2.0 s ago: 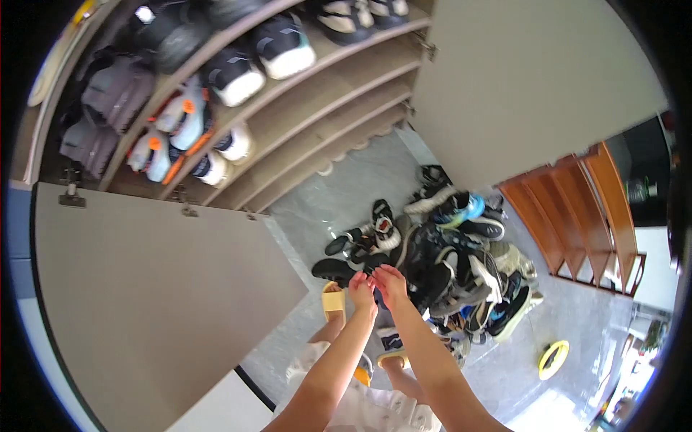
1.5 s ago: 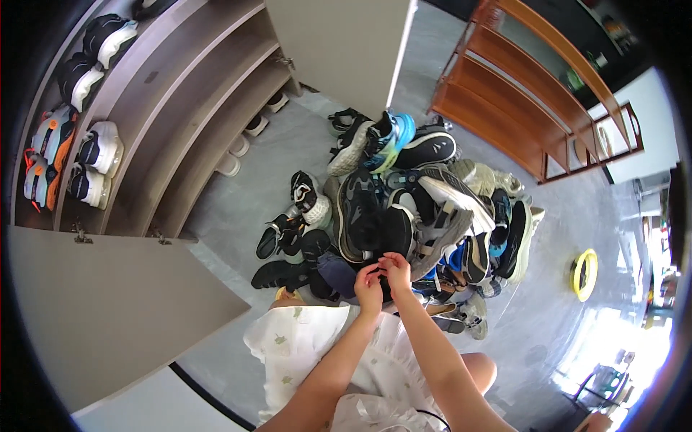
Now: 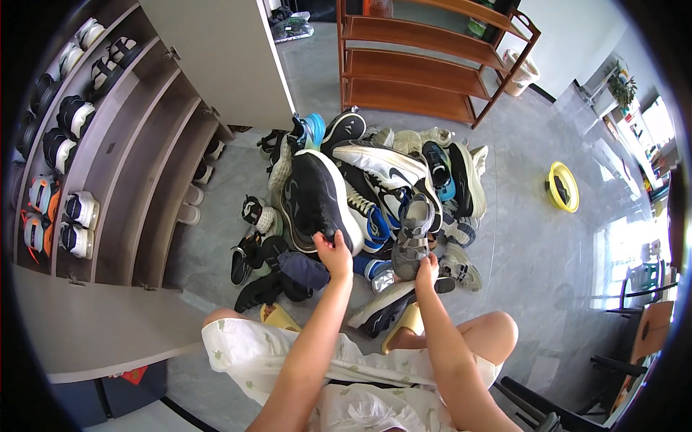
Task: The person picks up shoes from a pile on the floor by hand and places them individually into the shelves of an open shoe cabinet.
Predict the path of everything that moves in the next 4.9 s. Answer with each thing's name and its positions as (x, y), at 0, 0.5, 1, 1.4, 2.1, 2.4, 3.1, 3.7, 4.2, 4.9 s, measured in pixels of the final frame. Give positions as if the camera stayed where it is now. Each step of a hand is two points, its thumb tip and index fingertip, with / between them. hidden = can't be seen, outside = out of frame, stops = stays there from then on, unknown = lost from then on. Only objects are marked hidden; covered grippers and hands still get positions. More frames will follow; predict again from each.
black sneaker with white sole: (323, 200) (336, 217) (336, 217) (336, 217) (336, 217) (334, 214) (328, 212) stops
grey strap shoe: (413, 235) (389, 256) (409, 242) (437, 249) stops
black sneaker with white sole: (387, 307) (387, 307) (402, 311) (401, 297) (389, 236) (403, 226) (407, 232) stops
blue-grey cloth: (303, 270) (303, 270) (303, 270) (303, 270) (303, 270) (303, 270) (291, 271) (303, 275) (303, 282) (340, 240)
all-black strap shoe: (259, 292) (259, 292) (259, 292) (259, 292) (259, 292) (259, 292) (259, 292) (254, 297) (268, 275) (298, 221)
all-black strap shoe: (281, 262) (281, 262) (281, 262) (281, 262) (281, 262) (281, 262) (281, 262) (293, 271) (294, 271) (329, 249)
left hand: (338, 229)/(330, 232) (385, 261)/(374, 233) (406, 244)/(393, 248) (400, 301)/(396, 277) (377, 240)/(381, 235) (358, 250)/(351, 240) (299, 294)/(285, 288) (266, 292)/(272, 295) (300, 301)/(286, 298) (323, 266)/(310, 267)
right hand: (423, 258)/(428, 251) (417, 269)/(410, 257) (414, 286)/(432, 281) (413, 285)/(420, 293) (400, 270)/(406, 246) (411, 260)/(422, 238) (302, 292)/(296, 261) (309, 289)/(310, 261) (305, 296)/(314, 281) (336, 263)/(352, 247)

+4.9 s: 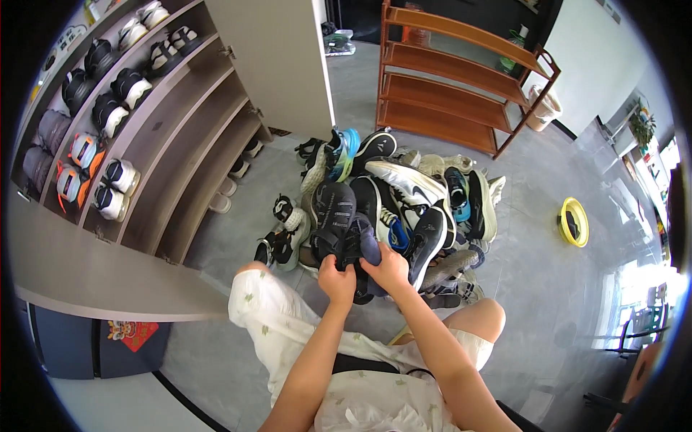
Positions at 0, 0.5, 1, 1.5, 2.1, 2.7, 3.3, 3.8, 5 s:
blue-grey cloth: (368, 241) (401, 233) (350, 235) (342, 250) (340, 225) (318, 227) (363, 244) (346, 229) (356, 234)
all-black strap shoe: (333, 219) (369, 210) (369, 203) (369, 203) (360, 210) (359, 222) (345, 236) (352, 244) (353, 235)
all-black strap shoe: (356, 248) (390, 239) (392, 222) stops
left hand: (348, 263)/(336, 261) (378, 244)/(373, 234) (353, 236)/(347, 228) (342, 245)/(341, 246) (352, 251)/(352, 238) (328, 232)/(329, 219) (352, 256)/(363, 243) (337, 245)/(346, 230) (348, 249)/(359, 236)
right hand: (361, 261)/(377, 250) (404, 243)/(411, 228) (370, 246)/(376, 230) (354, 241)/(357, 238) (370, 243)/(362, 225) (385, 252)/(392, 230) (377, 263)/(379, 240) (377, 265)/(381, 242) (383, 263)/(386, 245)

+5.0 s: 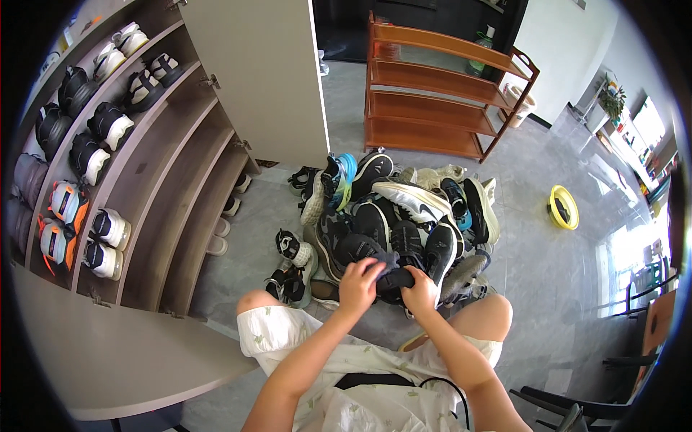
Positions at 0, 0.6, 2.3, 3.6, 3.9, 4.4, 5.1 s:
blue-grey cloth: (384, 264) (341, 236) (353, 241) (344, 237) (388, 268) (388, 273) (366, 246)
all-black strap shoe: (372, 262) (373, 266) (385, 268) (372, 265) (368, 260) (366, 262) (378, 275)
left hand: (372, 278)/(383, 264) (335, 252)/(338, 235) (348, 259)/(352, 244) (342, 256)/(343, 238) (372, 283)/(383, 268) (375, 288)/(388, 275) (357, 265)/(362, 247)

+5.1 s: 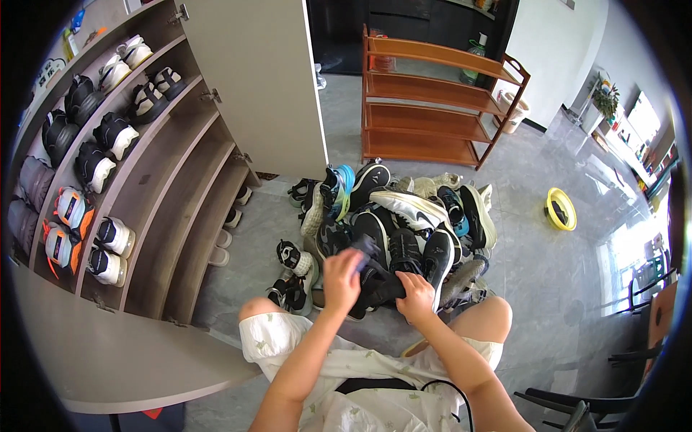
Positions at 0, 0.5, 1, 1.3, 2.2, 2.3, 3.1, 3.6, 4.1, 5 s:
blue-grey cloth: (363, 253) (377, 261) (377, 264) (383, 268) (351, 250) (373, 265) (388, 278) (411, 296) (374, 271) (368, 256)
all-black strap shoe: (376, 281) (376, 281) (375, 273) (369, 265) (384, 281) (386, 277) (382, 254) (388, 252) (383, 276) (377, 277)
left hand: (355, 272)/(360, 254) (364, 280)/(373, 264) (365, 280)/(373, 268) (368, 281)/(375, 268) (346, 269)/(353, 254) (368, 286)/(378, 271) (382, 297)/(389, 284) (397, 313)/(407, 300) (371, 288)/(374, 271) (358, 279)/(366, 262)
right hand: (400, 296)/(398, 273) (402, 295)/(401, 272) (403, 288)/(400, 271) (399, 284)/(399, 269) (399, 282)/(396, 275) (402, 281)/(404, 275) (407, 278)/(393, 279) (413, 279)/(405, 280) (397, 284)/(397, 275) (397, 290)/(400, 272)

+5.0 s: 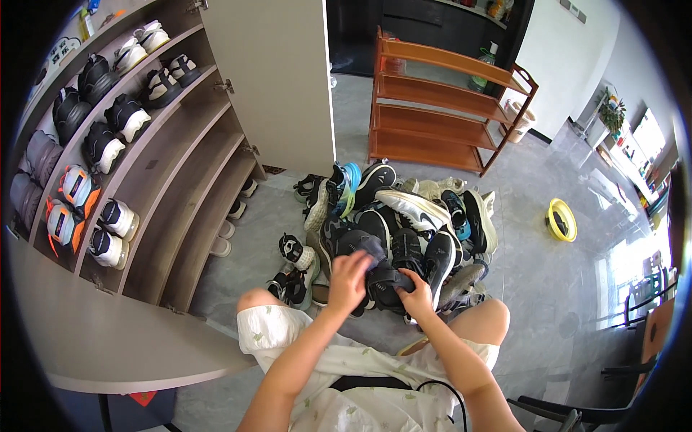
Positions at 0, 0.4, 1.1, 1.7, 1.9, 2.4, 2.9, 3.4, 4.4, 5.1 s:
blue-grey cloth: (371, 252) (351, 242) (387, 269) (387, 267) (336, 240) (344, 240) (351, 242) (397, 279) (385, 293) (386, 281)
all-black strap shoe: (378, 274) (376, 277) (374, 280) (373, 277) (373, 268) (375, 271) (381, 273) (393, 258) (387, 257) (390, 251)
left hand: (360, 274)/(369, 257) (348, 264)/(355, 248) (374, 284)/(384, 274) (373, 286)/(387, 272) (335, 254)/(333, 238) (341, 258)/(346, 243) (348, 262)/(354, 247) (385, 295)/(397, 283) (390, 298)/(390, 281) (380, 293)/(381, 273)
right hand: (397, 288)/(401, 270) (403, 293)/(402, 270) (401, 295)/(399, 273) (406, 293)/(404, 273) (403, 288)/(404, 269) (401, 287)/(401, 271) (400, 284)/(398, 275) (413, 275)/(408, 272) (409, 261)/(397, 256) (401, 269)/(404, 257)

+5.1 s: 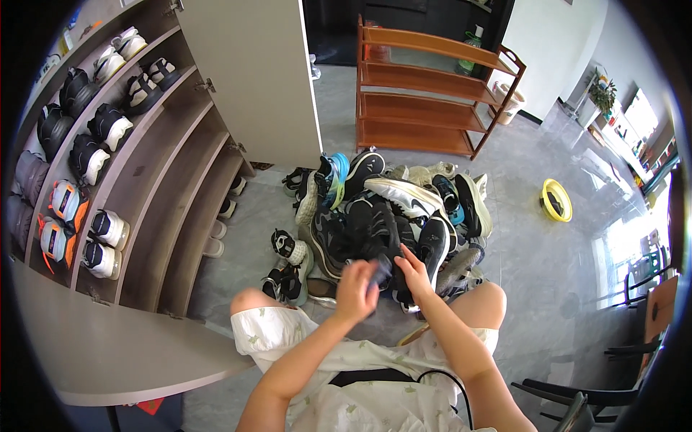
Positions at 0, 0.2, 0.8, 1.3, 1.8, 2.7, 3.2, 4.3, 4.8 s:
blue-grey cloth: (381, 271) (371, 262) (380, 270) (369, 257) (350, 244) (342, 242) (345, 236) (344, 239) (378, 265)
all-black strap shoe: (384, 241) (365, 242) (368, 249) (369, 275) (369, 276) (370, 263) (377, 270) (381, 271) (386, 259)
left hand: (375, 284)/(374, 264) (365, 273)/(365, 262) (370, 283)/(378, 269) (358, 274)/(367, 256) (347, 263)/(353, 247) (341, 254)/(340, 240) (342, 254)/(344, 238) (342, 256)/(346, 239) (374, 284)/(382, 269)
right hand: (396, 258)/(398, 245) (382, 269)/(384, 253) (388, 270)/(385, 258) (384, 282)/(382, 265) (387, 285)/(382, 267) (394, 270)/(381, 262) (393, 285)/(393, 266) (397, 280)/(389, 281) (397, 272)/(385, 272)

